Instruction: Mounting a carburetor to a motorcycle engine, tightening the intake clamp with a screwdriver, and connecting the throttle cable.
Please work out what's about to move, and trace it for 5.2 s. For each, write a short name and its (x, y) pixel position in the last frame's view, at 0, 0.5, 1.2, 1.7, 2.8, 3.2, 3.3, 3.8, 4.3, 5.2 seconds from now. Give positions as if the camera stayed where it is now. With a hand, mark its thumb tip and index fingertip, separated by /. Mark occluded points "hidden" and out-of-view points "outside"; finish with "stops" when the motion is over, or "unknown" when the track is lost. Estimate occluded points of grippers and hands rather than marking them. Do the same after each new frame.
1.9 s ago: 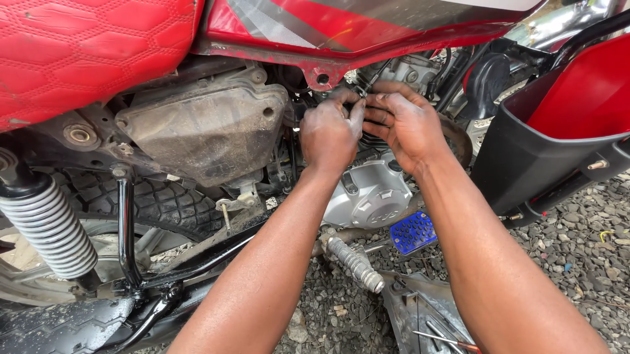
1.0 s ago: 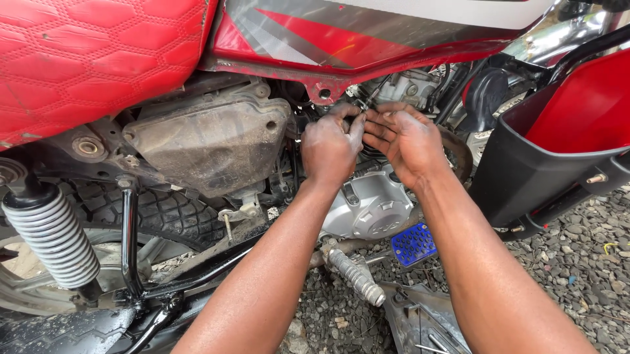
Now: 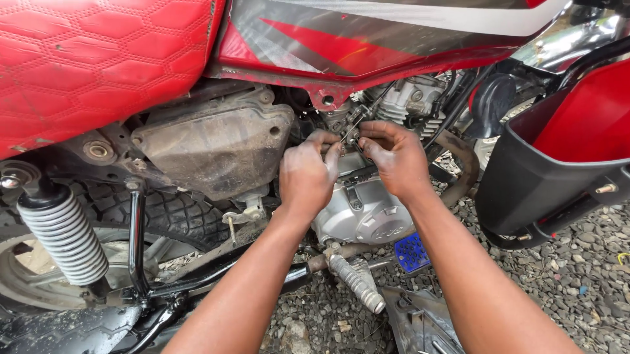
left hand: (338, 148)/(338, 146) (347, 153)/(345, 151) (343, 142)/(344, 137) (344, 140)/(340, 140) (358, 141)/(360, 136) (355, 142)/(358, 139) (350, 143)/(352, 140) (352, 138)/(354, 134) (346, 142)/(349, 140) (342, 144)/(345, 143)

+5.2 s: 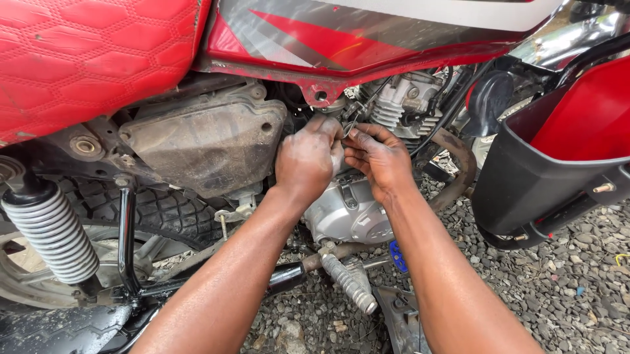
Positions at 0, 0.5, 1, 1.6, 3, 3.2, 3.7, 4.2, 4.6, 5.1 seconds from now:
left hand: (335, 139)/(338, 138) (339, 138)/(345, 129) (340, 134)/(348, 129) (335, 138)/(341, 142) (328, 130)/(329, 141) (333, 133)/(332, 138) (336, 136)/(338, 139) (338, 124)/(340, 132) (344, 130)/(343, 138) (339, 151)/(340, 148)

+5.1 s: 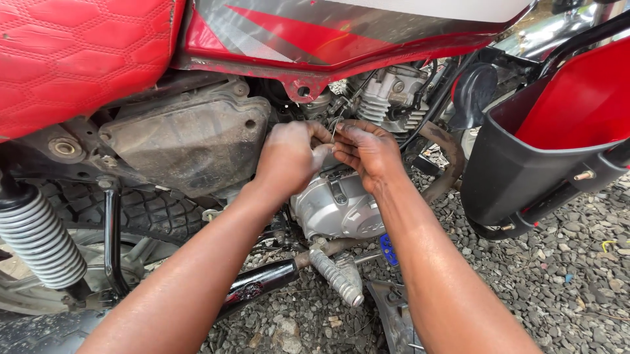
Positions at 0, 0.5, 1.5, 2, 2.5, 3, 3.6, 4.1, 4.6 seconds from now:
left hand: (326, 147)/(327, 144) (330, 144)/(330, 134) (326, 137)/(322, 135) (321, 134)/(320, 131) (323, 140)/(316, 139) (325, 140)/(327, 124) (335, 145)/(338, 107) (337, 140)/(340, 106) (329, 138)/(339, 106)
right hand: (335, 128)/(339, 126) (333, 127)/(335, 124) (336, 126)/(339, 125) (333, 127)/(338, 125) (332, 128)/(338, 122) (365, 95)/(363, 96) (354, 85)/(351, 88) (354, 93)/(350, 94) (361, 96)/(356, 103)

